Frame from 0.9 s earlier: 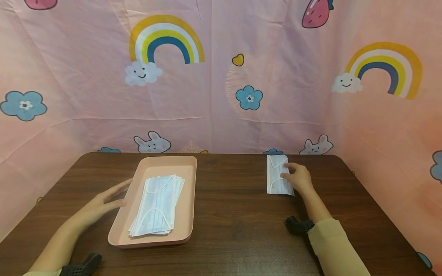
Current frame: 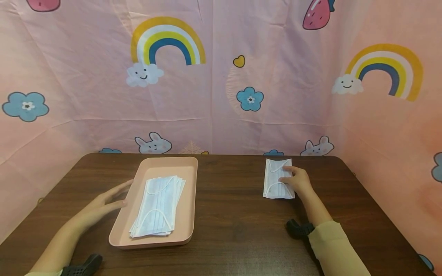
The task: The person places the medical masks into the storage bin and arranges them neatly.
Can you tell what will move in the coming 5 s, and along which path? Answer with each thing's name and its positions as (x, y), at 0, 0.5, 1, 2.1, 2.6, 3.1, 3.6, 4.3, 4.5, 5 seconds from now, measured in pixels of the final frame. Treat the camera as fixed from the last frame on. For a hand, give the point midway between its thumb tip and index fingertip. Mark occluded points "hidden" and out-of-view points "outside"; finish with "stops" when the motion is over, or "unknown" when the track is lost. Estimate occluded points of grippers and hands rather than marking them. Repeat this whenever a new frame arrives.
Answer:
light blue medical mask: (278, 179) (274, 176) (265, 170) (226, 173) (200, 182) (175, 193) (162, 199) (158, 203) stops
right hand: (275, 173) (271, 170) (262, 164) (224, 166) (197, 174) (173, 183) (160, 188) (154, 193) (156, 194) (156, 198)

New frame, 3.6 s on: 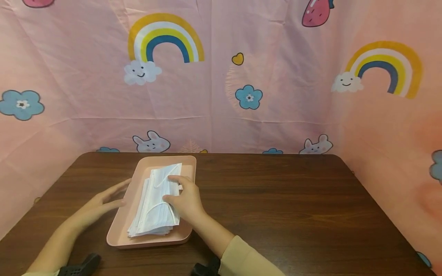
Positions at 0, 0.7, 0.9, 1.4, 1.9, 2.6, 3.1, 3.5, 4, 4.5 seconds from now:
right hand: (158, 187) (152, 192) (154, 193) (154, 197) (154, 198) (153, 195) (153, 193) (163, 188) (187, 186) (219, 186)

